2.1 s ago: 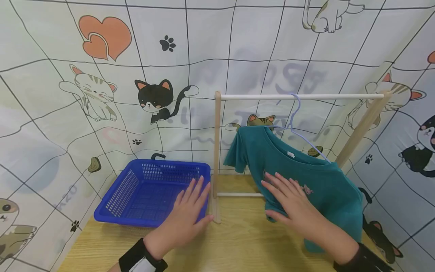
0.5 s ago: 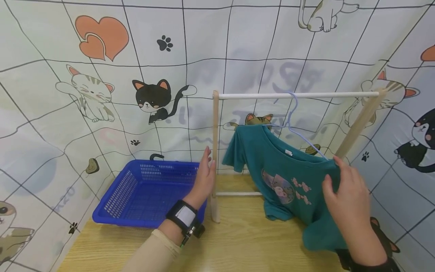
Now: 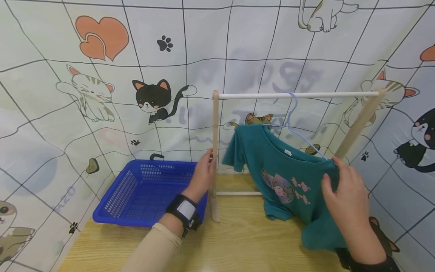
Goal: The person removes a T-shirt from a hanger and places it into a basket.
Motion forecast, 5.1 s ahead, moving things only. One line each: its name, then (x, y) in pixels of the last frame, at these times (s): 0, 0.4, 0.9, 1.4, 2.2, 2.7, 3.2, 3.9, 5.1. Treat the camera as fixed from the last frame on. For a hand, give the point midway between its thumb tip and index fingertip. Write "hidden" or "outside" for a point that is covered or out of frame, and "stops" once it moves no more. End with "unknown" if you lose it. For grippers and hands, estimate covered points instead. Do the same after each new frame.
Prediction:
teal T-shirt: (294, 184) (291, 183) (289, 183) (284, 178) (284, 185) (285, 201) (290, 209) (291, 214) (286, 217)
light blue wire hanger: (288, 128) (288, 127) (286, 128) (292, 121) (300, 131) (294, 153) (297, 172) (297, 176) (278, 184)
left hand: (217, 152) (216, 154) (216, 153) (216, 153) (217, 153) (217, 153) (216, 153) (213, 151) (237, 202)
right hand: (334, 165) (336, 164) (331, 165) (337, 162) (346, 175) (347, 184) (356, 190) (357, 193) (333, 190)

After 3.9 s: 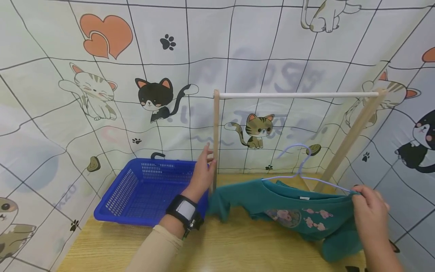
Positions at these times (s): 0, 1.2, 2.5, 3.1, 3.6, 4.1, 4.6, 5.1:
teal T-shirt: (294, 213) (287, 218) (276, 221) (278, 221) (281, 221) (280, 219) stops
light blue wire hanger: (298, 176) (280, 183) (281, 202) (287, 199) (296, 197) (304, 195) (308, 193) (309, 192)
left hand: (215, 151) (238, 200) (239, 217) (232, 215) (225, 213) (221, 211) (217, 210) (217, 211)
right hand: (358, 193) (334, 190) (285, 203) (290, 199) (298, 197) (308, 195) (312, 192) (315, 191)

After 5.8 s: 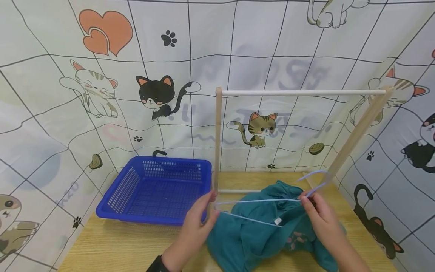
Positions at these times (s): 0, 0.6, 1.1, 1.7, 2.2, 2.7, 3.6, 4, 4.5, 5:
light blue wire hanger: (301, 200) (283, 209) (275, 197) (274, 197) (265, 193) (260, 192) (257, 191) (255, 187) (257, 189) (262, 194)
left hand: (221, 202) (235, 221) (226, 216) (224, 216) (216, 213) (210, 210) (208, 210) (207, 209) (209, 210) (212, 213)
right hand: (304, 198) (287, 208) (297, 201) (306, 197) (308, 198) (312, 199) (325, 200) (326, 204) (327, 203) (327, 198)

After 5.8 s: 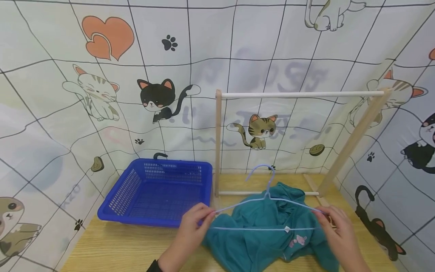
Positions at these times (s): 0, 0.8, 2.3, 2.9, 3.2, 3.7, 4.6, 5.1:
light blue wire hanger: (267, 198) (294, 187) (290, 173) (301, 125) (296, 112) (292, 118) (288, 127) (284, 127)
left hand: (219, 214) (214, 166) (220, 155) stops
right hand: (318, 212) (351, 212) (349, 199) (365, 154) (359, 144) (346, 148) (340, 156) (357, 173)

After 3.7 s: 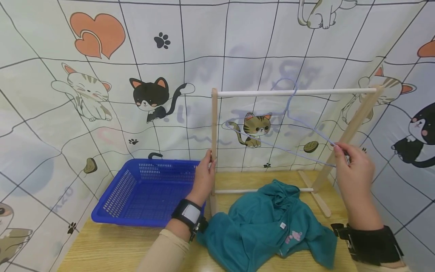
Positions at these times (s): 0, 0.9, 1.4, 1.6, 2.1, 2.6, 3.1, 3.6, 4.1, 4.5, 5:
teal T-shirt: (266, 227) (266, 227) (266, 227) (266, 227) (266, 227) (266, 226) (264, 224) (258, 224) (251, 229) (247, 229) (244, 229)
light blue wire hanger: (287, 116) (283, 125) (279, 125) stops
left hand: (216, 155) (216, 155) (216, 155) (215, 155) (219, 176) (228, 232) (232, 237) (236, 235) (243, 233) (242, 231) (242, 227)
right hand: (339, 145) (333, 152) (350, 169) (338, 184) (322, 208) (313, 223) (296, 209) (280, 212) (263, 225) (252, 235) unknown

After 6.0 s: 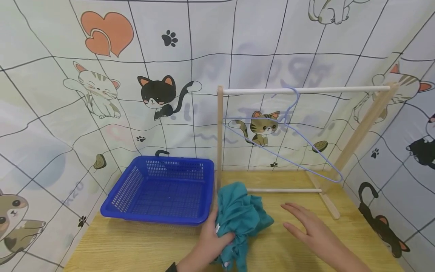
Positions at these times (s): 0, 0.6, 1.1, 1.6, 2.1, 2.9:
teal T-shirt: (241, 219) (218, 206) (193, 193) (182, 184) (173, 179) (180, 183)
left hand: (231, 216) (208, 204) (181, 192) (175, 186) (170, 183) (176, 185)
right hand: (284, 215) (290, 214) (291, 214) (294, 217) stops

